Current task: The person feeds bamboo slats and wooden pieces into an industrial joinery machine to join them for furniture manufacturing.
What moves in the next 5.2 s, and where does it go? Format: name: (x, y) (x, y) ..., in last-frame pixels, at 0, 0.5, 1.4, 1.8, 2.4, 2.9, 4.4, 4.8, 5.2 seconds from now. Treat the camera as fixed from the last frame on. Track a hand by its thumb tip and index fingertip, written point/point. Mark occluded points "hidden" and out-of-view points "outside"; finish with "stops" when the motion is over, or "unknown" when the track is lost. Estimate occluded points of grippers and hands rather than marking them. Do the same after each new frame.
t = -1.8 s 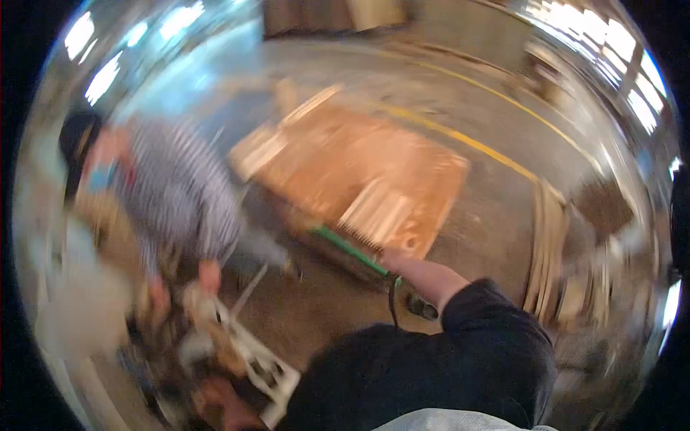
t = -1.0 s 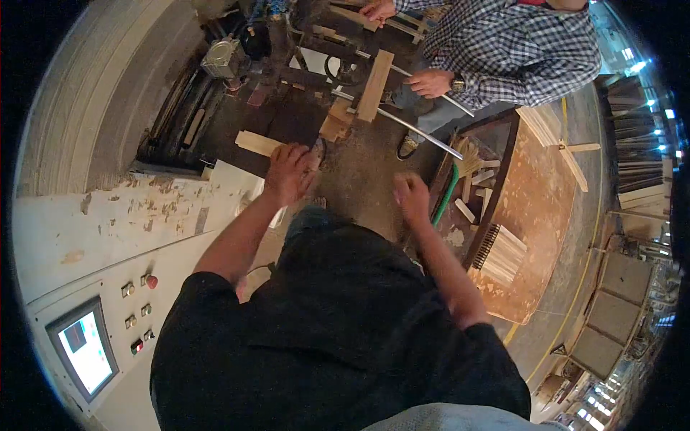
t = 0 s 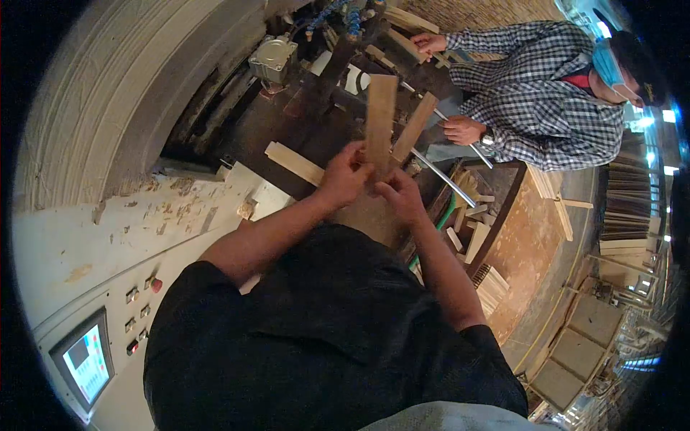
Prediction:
pale wooden slat: (301, 167) (319, 175) (434, 193) (526, 261) (483, 325) (478, 315) stops
pale wooden slat: (379, 124) (283, 103) (314, 101) (310, 100) (305, 99) (301, 96) (304, 96) (297, 92) (309, 101)
left hand: (370, 166)/(365, 147) (292, 108)/(286, 103) (315, 106)/(310, 106) (296, 128)/(307, 109) (309, 103)/(303, 108) (291, 124)/(296, 99) (303, 99)/(304, 100) (295, 100)/(298, 101) (303, 103)/(309, 111)
right hand: (379, 182)/(381, 182) (330, 198)/(334, 171) (415, 229)/(426, 217) (492, 267)/(498, 265) (471, 316)/(467, 312) (469, 305)/(465, 306) (444, 307)/(461, 316) stops

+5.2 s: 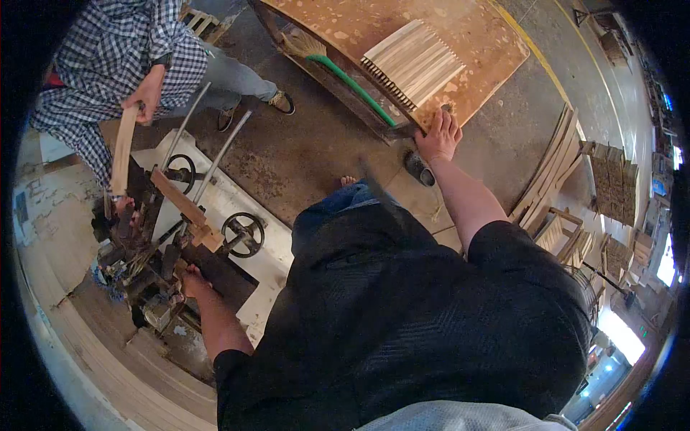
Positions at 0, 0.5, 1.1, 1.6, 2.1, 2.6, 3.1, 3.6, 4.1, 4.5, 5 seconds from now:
pale wooden slat: (123, 151) (123, 151) (123, 151) (123, 151) (123, 151) (157, 199) (187, 224) (220, 181) (191, 269) (223, 311) (230, 309)
left hand: (186, 272)/(192, 266) (187, 269)/(190, 268) (192, 262)/(189, 269) (186, 269)/(190, 270) (196, 255)/(192, 258) (186, 207)/(183, 209) (277, 179)/(267, 166) (249, 166)/(244, 163) (212, 229)/(206, 224) (222, 286)/(210, 290) (226, 295)/(214, 298)
right hand: (419, 131)/(440, 110) (420, 132)/(440, 109) (418, 131)/(439, 108) (419, 132)/(438, 109) (422, 134)/(435, 106) (428, 128)/(440, 106) (430, 134)/(436, 117) (427, 141)/(431, 120) (431, 133)/(432, 124) (328, 188)/(323, 181) (203, 282)/(189, 268)

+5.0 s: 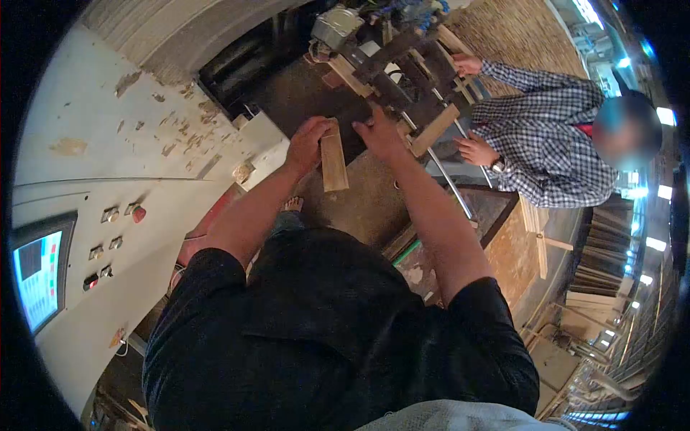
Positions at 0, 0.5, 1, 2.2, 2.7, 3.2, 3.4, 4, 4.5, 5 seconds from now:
pale wooden slat: (350, 75) (346, 75) (353, 154) (465, 245) (462, 316) (444, 335) (444, 328) (442, 324) (448, 325) (448, 325)
pale wooden slat: (333, 156) (301, 84) (307, 69) (335, 74) (343, 76) (337, 68) (344, 72) (346, 74) (338, 68) (338, 71)
left hand: (328, 141)/(332, 125) (314, 119)/(313, 116) (320, 80)/(306, 70) (343, 85)/(343, 90) (352, 81)/(352, 88) (353, 78)/(352, 86) (360, 80)/(359, 87) (357, 80)/(358, 88) (351, 77)/(350, 83) (345, 82)/(347, 87)
right hand: (360, 123)/(373, 108) (351, 95)/(368, 93) (367, 195)/(382, 179) (438, 253)/(444, 255) (448, 310)/(448, 311) (432, 329)/(434, 328) (432, 324)/(434, 324) (438, 312)/(431, 315) (435, 307)/(441, 324) (441, 317)/(440, 321)

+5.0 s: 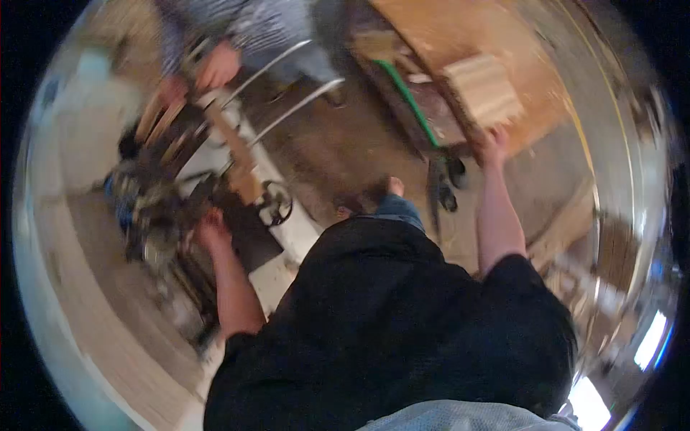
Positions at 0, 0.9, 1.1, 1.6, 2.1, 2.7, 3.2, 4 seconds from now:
left hand: (205, 215)/(211, 209) (201, 218)/(205, 211) (199, 219)/(204, 211) (205, 216)/(204, 215) (203, 211)/(200, 212) (219, 211)/(216, 200) unknown
right hand: (483, 127)/(489, 127) (475, 149)/(480, 147) (475, 146)/(478, 144) (477, 145)/(481, 140) (475, 144)/(482, 143) (476, 146)/(480, 142) (484, 121)/(488, 114) (476, 147)/(481, 146)

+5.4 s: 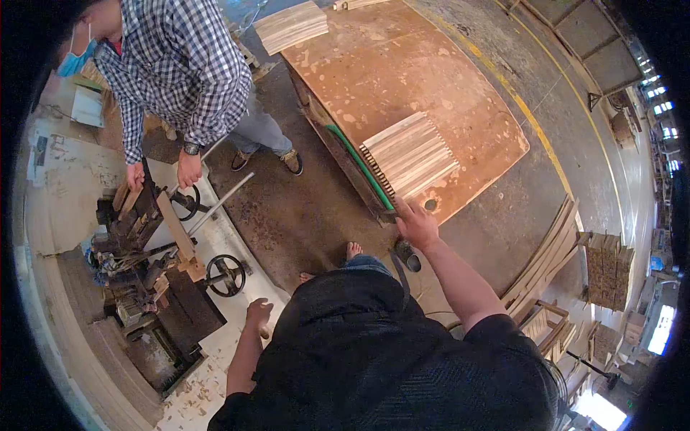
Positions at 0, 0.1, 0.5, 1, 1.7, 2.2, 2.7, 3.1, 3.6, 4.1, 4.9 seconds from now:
right hand: (400, 220)/(397, 197) (400, 218)/(396, 197) (402, 213)/(395, 197) (400, 209)/(391, 190) (397, 207)/(389, 189) (395, 210)/(387, 187) (380, 206)/(383, 176) (380, 200)/(383, 175) (378, 198)/(381, 174) (369, 186)/(377, 160) (372, 182)/(376, 157)

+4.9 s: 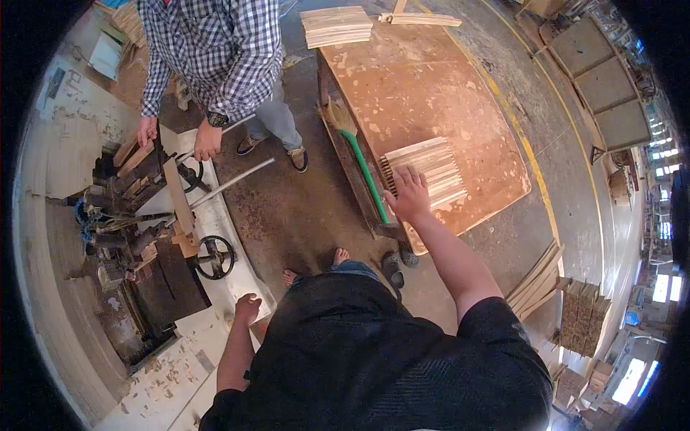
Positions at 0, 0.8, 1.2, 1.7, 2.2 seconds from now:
pale wooden slat: (178, 196) (178, 196) (178, 196) (168, 193) (174, 334)
left hand: (260, 300)/(255, 297) (259, 300)/(255, 297) (217, 255)/(218, 257) (179, 221)/(167, 218) (185, 338)/(187, 333)
right hand: (387, 193)/(396, 170) (383, 185)/(394, 161) (378, 179)/(387, 160) (276, 230)/(273, 214) (152, 269)/(155, 253)

